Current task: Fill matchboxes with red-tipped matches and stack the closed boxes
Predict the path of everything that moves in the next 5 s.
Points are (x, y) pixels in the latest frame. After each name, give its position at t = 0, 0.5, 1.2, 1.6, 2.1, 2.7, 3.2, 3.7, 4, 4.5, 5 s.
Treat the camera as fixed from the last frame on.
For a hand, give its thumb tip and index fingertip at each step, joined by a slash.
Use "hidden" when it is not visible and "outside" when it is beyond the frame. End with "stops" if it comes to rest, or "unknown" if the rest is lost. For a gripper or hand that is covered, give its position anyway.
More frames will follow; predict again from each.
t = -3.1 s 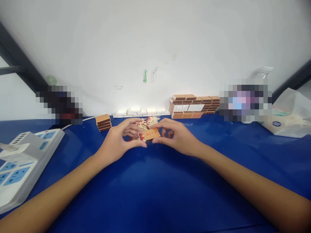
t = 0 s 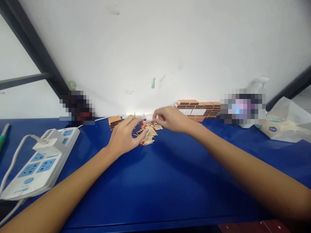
white matchbox tray: (150, 118) (159, 150) (161, 151) (160, 152) (160, 152) (159, 149) (157, 146) stops
small bunch of red-tipped matches: hidden hidden hidden hidden hidden (160, 133) (162, 133) (160, 138) (155, 146) stops
left hand: (146, 130)/(145, 122) (160, 160)/(156, 146) (157, 158)/(154, 149) (157, 158)/(155, 151) (156, 157)/(154, 151) (156, 154)/(153, 149) (154, 151)/(152, 146) (152, 148)/(148, 145) (153, 149)/(147, 147) stops
right hand: (155, 121)/(155, 123) (173, 115)/(173, 118) (167, 122)/(167, 122) (160, 128)/(159, 126) (160, 130)/(161, 130) (162, 132)/(165, 133) (162, 134)/(167, 135) (162, 137)/(166, 140) (159, 144)/(159, 146) (162, 144)/(165, 146) (161, 144)/(163, 146)

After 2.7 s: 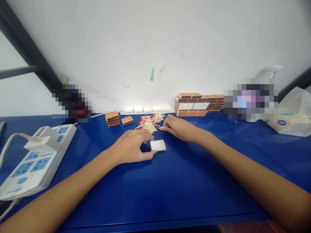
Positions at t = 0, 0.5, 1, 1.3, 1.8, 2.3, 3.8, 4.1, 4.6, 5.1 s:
white matchbox tray: (158, 146) (156, 141) (154, 139) (153, 141) (155, 141) (156, 141) (156, 143) stops
small bunch of red-tipped matches: (160, 128) (161, 129) (160, 133) (154, 142) (155, 143) (156, 143) hidden hidden hidden hidden
left hand: (154, 150)/(151, 145) (152, 148)/(150, 142) (151, 145)/(147, 141) (152, 145)/(145, 143) (152, 146)/(145, 143) (153, 146)/(145, 144) (152, 148)/(149, 142) (152, 148)/(149, 143) stops
right hand: (162, 128)/(165, 128) (162, 129)/(167, 130) (162, 132)/(166, 136) (158, 140)/(158, 141) (162, 140)/(164, 142) (161, 139)/(163, 142) (165, 131)/(169, 131) (166, 131)/(170, 134) (160, 130)/(164, 134) (165, 129)/(168, 133)

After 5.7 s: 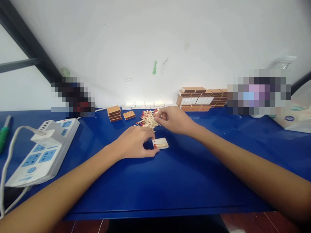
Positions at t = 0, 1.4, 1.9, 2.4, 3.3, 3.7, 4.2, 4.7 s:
small bunch of red-tipped matches: (156, 118) (158, 141) (159, 140) (160, 140) hidden hidden hidden hidden
red-tipped match: hidden hidden hidden hidden hidden hidden (160, 123) (161, 134)
left hand: (157, 150)/(152, 144) (157, 146)/(145, 143) (157, 148)/(151, 142) (157, 148)/(152, 141) (157, 148)/(148, 144) (157, 148)/(151, 143) (158, 151)/(152, 145) (156, 145)/(147, 142)
right hand: (156, 119)/(158, 121) (159, 140)/(161, 142) (166, 140)/(166, 142) (164, 141)/(165, 143) (158, 141)/(162, 143) (162, 131)/(166, 134) (162, 123)/(164, 124) (167, 132)/(170, 135)

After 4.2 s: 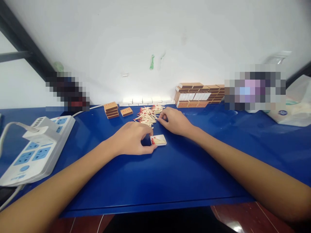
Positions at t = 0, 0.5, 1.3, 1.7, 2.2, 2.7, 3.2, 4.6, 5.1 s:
red-tipped match: (157, 119) (159, 129) hidden hidden hidden hidden hidden hidden hidden
small bunch of red-tipped matches: hidden hidden hidden hidden (161, 118) (163, 129) (159, 132) (157, 133) (157, 134)
left hand: (156, 146)/(150, 141) (153, 141)/(145, 138) (155, 144)/(149, 139) (154, 143)/(147, 140) (154, 142)/(146, 139) (154, 141)/(147, 136) (155, 135)/(152, 137) (156, 140)/(148, 137) (156, 139)/(145, 138)
right hand: (160, 119)/(162, 120) (165, 127)/(168, 131) (159, 120)/(161, 122) (152, 117)/(158, 119) (161, 122)/(167, 123) (165, 131)/(170, 132) (165, 132)/(167, 134) (160, 134)/(162, 135) (159, 135)/(164, 136)

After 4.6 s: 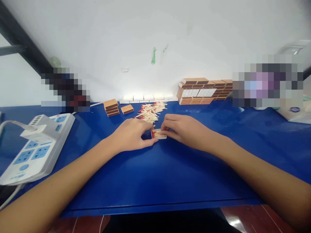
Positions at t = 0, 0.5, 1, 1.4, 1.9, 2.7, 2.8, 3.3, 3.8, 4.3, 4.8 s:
white matchbox tray: (159, 134) (159, 134) (159, 134) (160, 136) (159, 135) (160, 140) (160, 139) (159, 139) (159, 137) (158, 137) (157, 134)
small bunch of red-tipped matches: hidden hidden hidden hidden hidden hidden hidden hidden (160, 104) (161, 106) (168, 119)
left hand: (157, 140)/(149, 136) (157, 138)/(146, 137) (157, 139)/(147, 136) (157, 140)/(147, 138) (157, 140)/(148, 136) (158, 147)/(154, 139) (158, 147)/(154, 140) (158, 145)/(153, 138) (157, 143)/(152, 138) (157, 143)/(152, 136) (156, 141)/(149, 136)
right hand: (161, 133)/(164, 134) (161, 134)/(165, 135) (160, 134)/(166, 136) (159, 134)/(164, 136) (162, 134)/(164, 135) (168, 109)/(170, 111) (167, 108)/(167, 108) (158, 101)/(165, 104) (161, 106)/(167, 109) (164, 107)/(168, 109) (172, 122)/(177, 124)

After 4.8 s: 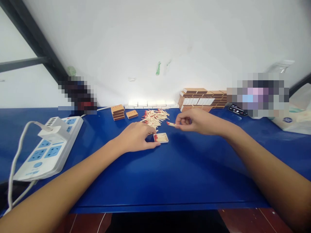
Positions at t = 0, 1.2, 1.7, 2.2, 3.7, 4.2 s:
small bunch of red-tipped matches: (171, 124) (159, 138) (160, 138) (162, 138) hidden hidden
right hand: (175, 127)/(180, 129) (164, 138)/(169, 139) (161, 136)/(164, 136) (168, 137)/(171, 138) (164, 135)/(166, 138) (163, 135)/(165, 138)

